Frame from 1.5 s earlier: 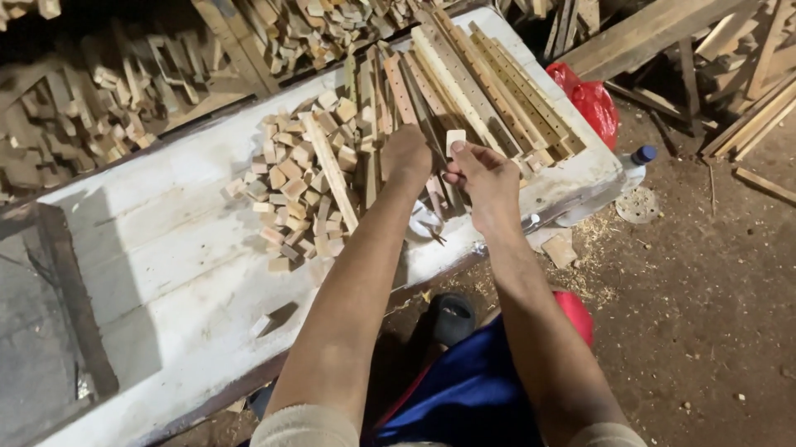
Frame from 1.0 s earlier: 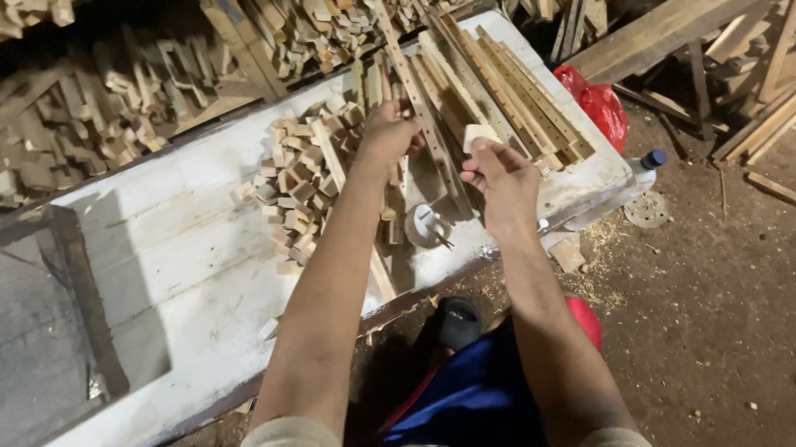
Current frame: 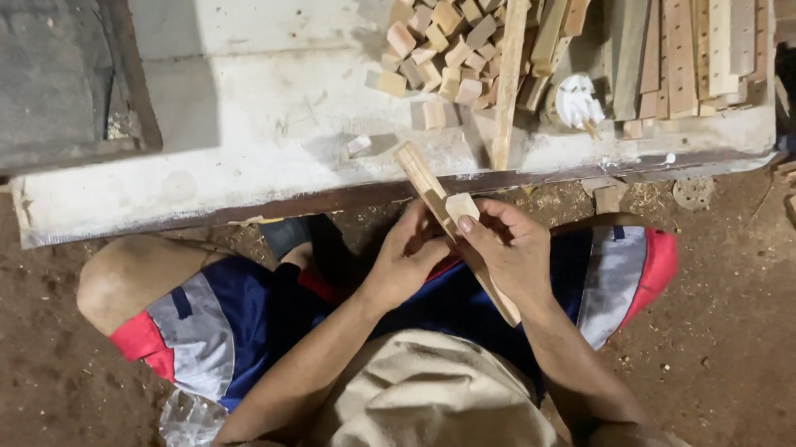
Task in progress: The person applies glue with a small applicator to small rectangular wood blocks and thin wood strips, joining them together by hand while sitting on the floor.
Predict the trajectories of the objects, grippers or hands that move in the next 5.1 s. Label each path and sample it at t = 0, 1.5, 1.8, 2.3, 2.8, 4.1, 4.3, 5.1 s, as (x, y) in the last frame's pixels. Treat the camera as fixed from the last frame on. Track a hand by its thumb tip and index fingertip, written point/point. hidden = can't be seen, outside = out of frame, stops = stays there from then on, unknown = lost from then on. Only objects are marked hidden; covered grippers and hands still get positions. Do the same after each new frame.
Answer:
pinkish drilled wood strip: (458, 233) (373, 185) (378, 190) (383, 188) (386, 192) (390, 192) (398, 200) (394, 200)
small pale wood block: (461, 209) (355, 167) (361, 168) (362, 166) (366, 168) (366, 165) (378, 164) (370, 171)
left hand: (456, 239)/(456, 199) (365, 180)/(357, 134) (371, 181)/(361, 139) (371, 176)/(365, 145) (383, 182)/(369, 139) (379, 183)/(367, 140) (392, 196)/(373, 135) (381, 184)/(378, 148)
right hand: (462, 214)/(473, 204) (369, 174)/(383, 166) (381, 176)/(388, 173) (375, 172)/(379, 173) (377, 174)/(384, 175) (373, 174)/(381, 175) (371, 182)/(394, 167) (390, 177)/(397, 189)

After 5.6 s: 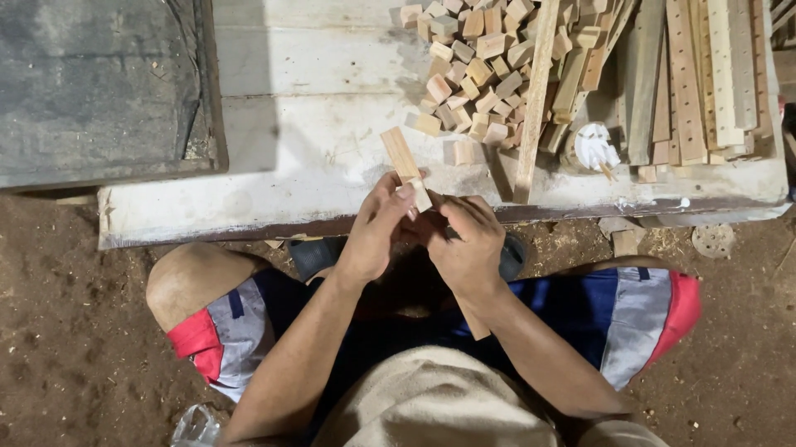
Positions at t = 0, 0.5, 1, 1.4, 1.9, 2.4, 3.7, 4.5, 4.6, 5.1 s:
pinkish drilled wood strip: (437, 232) (435, 229) (434, 230) (408, 204) (393, 240) (326, 197) (454, 240) (448, 245) stops
small pale wood block: (419, 195) (417, 192) (415, 193) (374, 159) (361, 217) (348, 274) hidden hidden hidden hidden
small pale wood block: hidden hidden hidden hidden (396, 179) hidden (440, 209) (425, 218) stops
left hand: (410, 184)/(427, 172) (430, 195)/(428, 172) (429, 198)/(427, 178) (384, 159)/(382, 150) (403, 223)/(390, 200) (325, 186)/(314, 173) (444, 238)/(439, 188) (439, 223)/(436, 200) (440, 224)/(437, 200) (436, 225)/(437, 206)
right hand: (434, 204)/(431, 206) (433, 202)/(439, 221) (431, 200)/(439, 229) (420, 249)/(446, 230) (469, 248)/(456, 246) (429, 187)/(414, 149) (435, 222)/(456, 214) (432, 219)/(439, 217) stops

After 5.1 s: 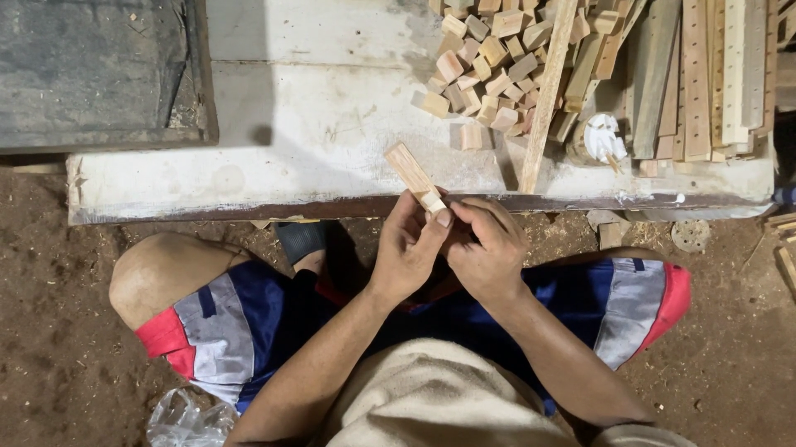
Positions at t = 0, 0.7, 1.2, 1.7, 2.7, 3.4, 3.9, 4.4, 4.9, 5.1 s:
pinkish drilled wood strip: (455, 233) (456, 235) (453, 234) (454, 233) (453, 238) (449, 245) (449, 245) (448, 245) (454, 229) (439, 200)
small pale wood block: hidden hidden hidden hidden hidden (475, 311) (474, 310) (472, 313) (475, 299) (449, 278)
small pale wood block: (432, 201) (432, 202) (430, 202) (433, 199) (430, 200) (429, 200) (435, 195) (431, 192) (438, 169) (432, 139)
left hand: (444, 212)/(445, 192) (451, 217)/(446, 188) (446, 213)/(446, 192) (448, 212)/(449, 191) (444, 214)/(446, 192) (450, 210)/(450, 200) (446, 199)/(450, 187) (445, 191)/(449, 192) (453, 188)/(446, 180) (456, 216)/(433, 203)
right hand: (441, 203)/(451, 207) (446, 209)/(452, 208) (449, 205)/(451, 210) (444, 205)/(452, 208) (448, 207)/(453, 210) (432, 215)/(444, 207) (445, 209)/(443, 204) (437, 204)/(436, 212) (438, 176)/(443, 196) (440, 152)/(449, 174)

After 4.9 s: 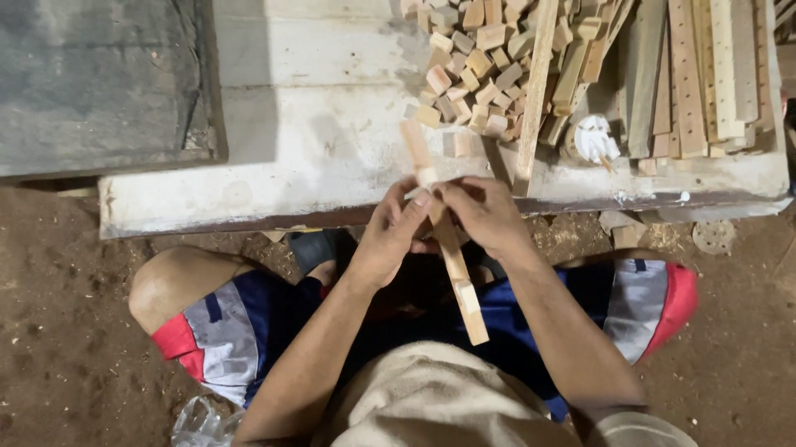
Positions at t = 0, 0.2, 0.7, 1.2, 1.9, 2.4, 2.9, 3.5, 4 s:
pinkish drilled wood strip: (444, 232) (429, 208) (198, 188) outside outside outside outside outside outside
small pale wood block: (466, 298) (441, 281) (230, 272) hidden hidden hidden outside outside outside
small pale wood block: (427, 176) (419, 151) (146, 114) outside outside hidden hidden hidden hidden
left hand: (436, 192)/(435, 186) (442, 219)/(424, 208) (253, 186)/(241, 184) outside outside unknown
right hand: (427, 182)/(434, 202) (428, 160)/(439, 181) (222, 155)/(236, 158) outside outside outside outside outside outside

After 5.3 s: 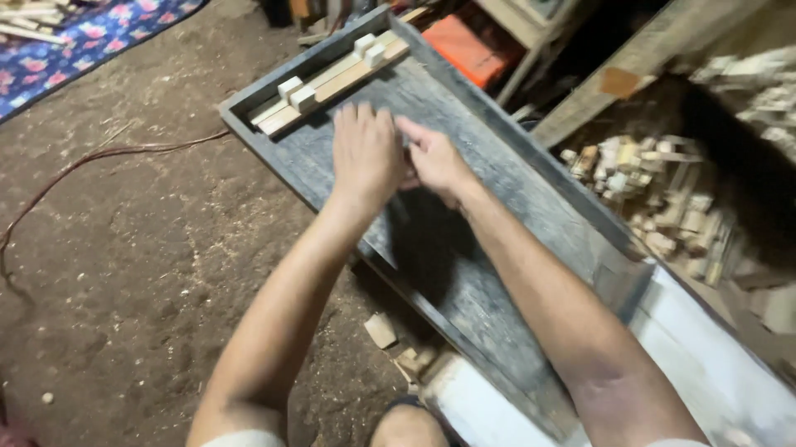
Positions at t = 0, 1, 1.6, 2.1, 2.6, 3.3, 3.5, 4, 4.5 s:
left hand: (397, 148)/(385, 131) outside outside outside outside outside outside outside outside
right hand: (409, 147)/(396, 117) outside outside outside outside outside outside outside outside

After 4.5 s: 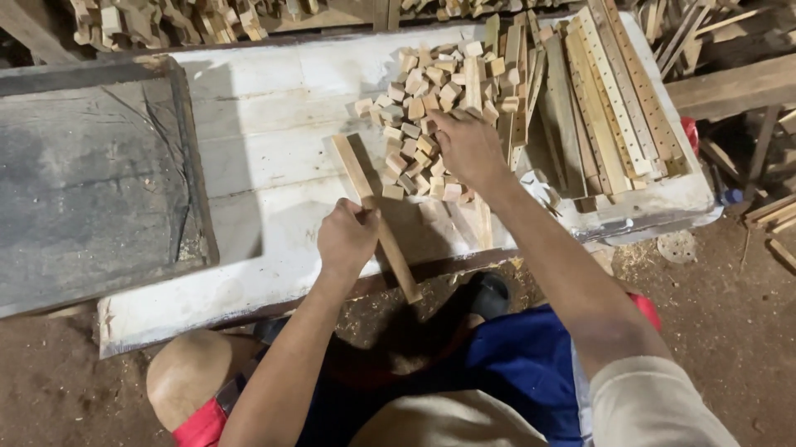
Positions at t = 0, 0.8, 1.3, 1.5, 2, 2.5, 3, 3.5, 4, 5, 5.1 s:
small light wood block: hidden (382, 183) (380, 185) (394, 197) (419, 209) (421, 212) (423, 218) (417, 218) (384, 195) (419, 222) (418, 224)
small tan wood block: hidden (431, 105) (413, 144) (413, 198) (431, 202) (431, 214) (431, 217) (424, 217) (415, 177) hidden hidden
left hand: (378, 214)/(362, 219) (379, 188)/(368, 174) (379, 194)/(375, 170) (393, 205)/(391, 178) (414, 210)/(416, 193) (429, 212)/(421, 198) (432, 224)/(421, 197) (440, 224)/(428, 222) (393, 202)/(385, 188) (433, 220)/(423, 203) (436, 222)/(427, 206)
right hand: (435, 139)/(427, 125) (437, 122)/(427, 104) (419, 167)/(410, 133) (419, 219)/(411, 180) (433, 223)/(429, 183) (419, 228)/(426, 198) (417, 227)/(424, 206) (416, 226)/(417, 210) (405, 188)/(421, 172) (428, 235)/(420, 205) (426, 234)/(417, 207)

